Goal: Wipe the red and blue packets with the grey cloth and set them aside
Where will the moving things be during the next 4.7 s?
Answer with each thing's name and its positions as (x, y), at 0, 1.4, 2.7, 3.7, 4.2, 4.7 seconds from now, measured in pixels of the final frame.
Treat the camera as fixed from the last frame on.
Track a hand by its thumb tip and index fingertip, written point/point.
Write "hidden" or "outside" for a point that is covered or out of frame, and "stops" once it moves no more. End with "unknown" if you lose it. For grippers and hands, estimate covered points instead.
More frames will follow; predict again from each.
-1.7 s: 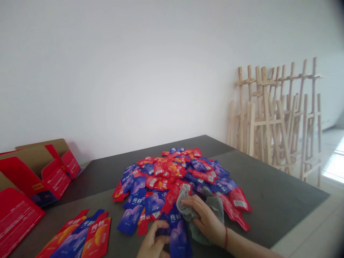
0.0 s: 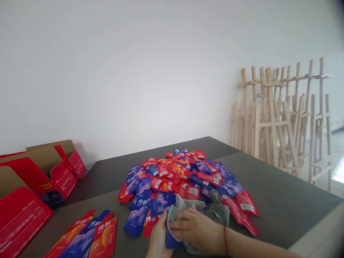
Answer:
grey cloth: (199, 219) (205, 227) (207, 225) (210, 227) (216, 224) (209, 224)
blue packet: (173, 234) (177, 240) (180, 244) (182, 244) (187, 248) (179, 250)
left hand: (171, 210)/(177, 209) outside/(178, 217) outside/(174, 211) outside/(177, 217) (184, 248)/(190, 247) outside/(176, 237)
right hand: (182, 245)/(170, 236) outside outside (207, 255)/outside (206, 224)/(191, 219) (189, 248)/(176, 245)

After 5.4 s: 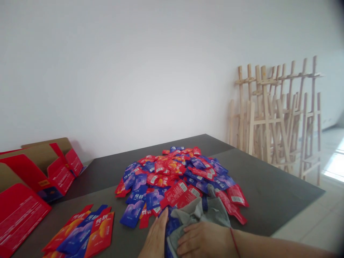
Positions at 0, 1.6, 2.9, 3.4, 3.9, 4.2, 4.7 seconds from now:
grey cloth: (199, 219) (199, 220) (204, 209) stops
blue packet: (172, 233) (173, 230) hidden hidden (79, 228) stops
blue packet: (133, 213) (133, 213) (133, 213) (133, 213) (133, 214) (137, 209) (149, 214)
right hand: outside outside (194, 221)/(176, 214) stops

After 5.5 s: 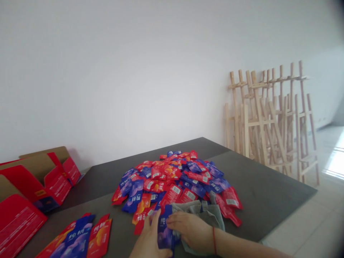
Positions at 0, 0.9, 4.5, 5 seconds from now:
grey cloth: (202, 217) (195, 223) stops
blue packet: (166, 229) (167, 223) hidden (89, 243)
blue packet: (151, 206) (151, 206) (151, 206) (157, 216)
left hand: (165, 254)/(159, 211) (168, 229)/(160, 208) unknown
right hand: (178, 240)/(163, 232) (181, 213)/(167, 201) (184, 232)/(175, 232) (186, 231)/(175, 231)

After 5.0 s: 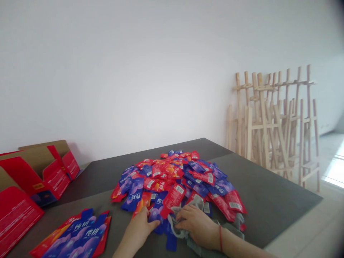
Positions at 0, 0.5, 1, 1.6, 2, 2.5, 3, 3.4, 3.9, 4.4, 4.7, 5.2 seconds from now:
grey cloth: (198, 226) (194, 231) (192, 233) (195, 231) (190, 229) (189, 234) (186, 232) (180, 233) (174, 235) (173, 238) stops
blue packet: (157, 216) (159, 220) (168, 230) (166, 228) (155, 223) (162, 232) (156, 232) (140, 229) (114, 232) (87, 235) (85, 238) (85, 238)
red packet: (142, 207) (142, 207) (142, 207) (142, 207) (142, 207) (142, 207) (142, 207) (142, 207) (142, 207) (142, 207) (141, 209) (136, 212)
left hand: (159, 222)/(155, 220) (161, 229)/(161, 232) (172, 236)/(172, 233) (167, 236)/(170, 233) (153, 227)/(151, 234) (163, 247)/(159, 233) (162, 238)/(160, 220) (145, 229)/(147, 218) unknown
right hand: (186, 233)/(175, 232) (181, 221)/(164, 209) (175, 226)/(163, 214) (183, 218)/(170, 209) (182, 218)/(165, 205) (171, 231)/(163, 224) (159, 241)/(152, 230) (142, 229)/(139, 221) (135, 242)/(137, 237) (131, 254)/(135, 249) (134, 257)/(136, 250) (162, 236)/(144, 229)

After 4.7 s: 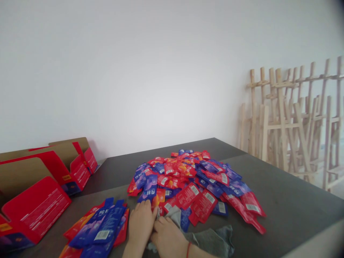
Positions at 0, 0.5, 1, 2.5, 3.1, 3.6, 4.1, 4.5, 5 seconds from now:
grey cloth: (191, 234) (190, 232) (199, 230) (194, 232) (194, 232) (194, 232) (193, 232) (188, 231) (189, 231)
red packet: (157, 203) (152, 206) (171, 219) (165, 248) (167, 242) (166, 221) (165, 234) stops
left hand: (152, 207)/(149, 210) (150, 210)/(150, 205) (161, 220)/(174, 217) (160, 218)/(162, 207) (162, 211)/(160, 207) (163, 199)/(156, 192) (161, 222)/(160, 210) (163, 218)/(163, 211) (165, 216)/(165, 210)
right hand: (150, 248)/(152, 242) (177, 231)/(160, 223) (190, 209)/(176, 199) (165, 250)/(161, 243) (170, 233)/(164, 226) (171, 224)/(167, 223) (165, 236)/(157, 223) (168, 229)/(160, 218) (171, 241)/(164, 233)

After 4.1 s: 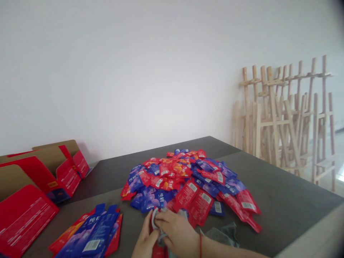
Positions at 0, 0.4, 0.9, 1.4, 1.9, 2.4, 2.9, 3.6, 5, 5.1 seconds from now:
red packet: (160, 240) (159, 243) (161, 241) (159, 229) (164, 235) (135, 227) (101, 235) (120, 239) stops
blue packet: (149, 200) (149, 200) (149, 200) (149, 200) (149, 200) (149, 200) (149, 200) (146, 201) (165, 229) (167, 232)
left hand: (156, 227)/(155, 214) (157, 222)/(159, 215) (160, 221)/(161, 214) (156, 218)/(155, 213) (162, 214)/(163, 211) (129, 210)/(134, 209) (88, 224)/(93, 226) (148, 216)/(151, 206) unknown
right hand: (160, 241)/(152, 228) (163, 234)/(156, 222) (166, 246)/(159, 239) (176, 256)/(172, 257) (169, 229)/(159, 220) (171, 248)/(164, 246) (173, 249)/(165, 248) (177, 245)/(165, 248) (172, 232)/(162, 223) (175, 239)/(162, 233)

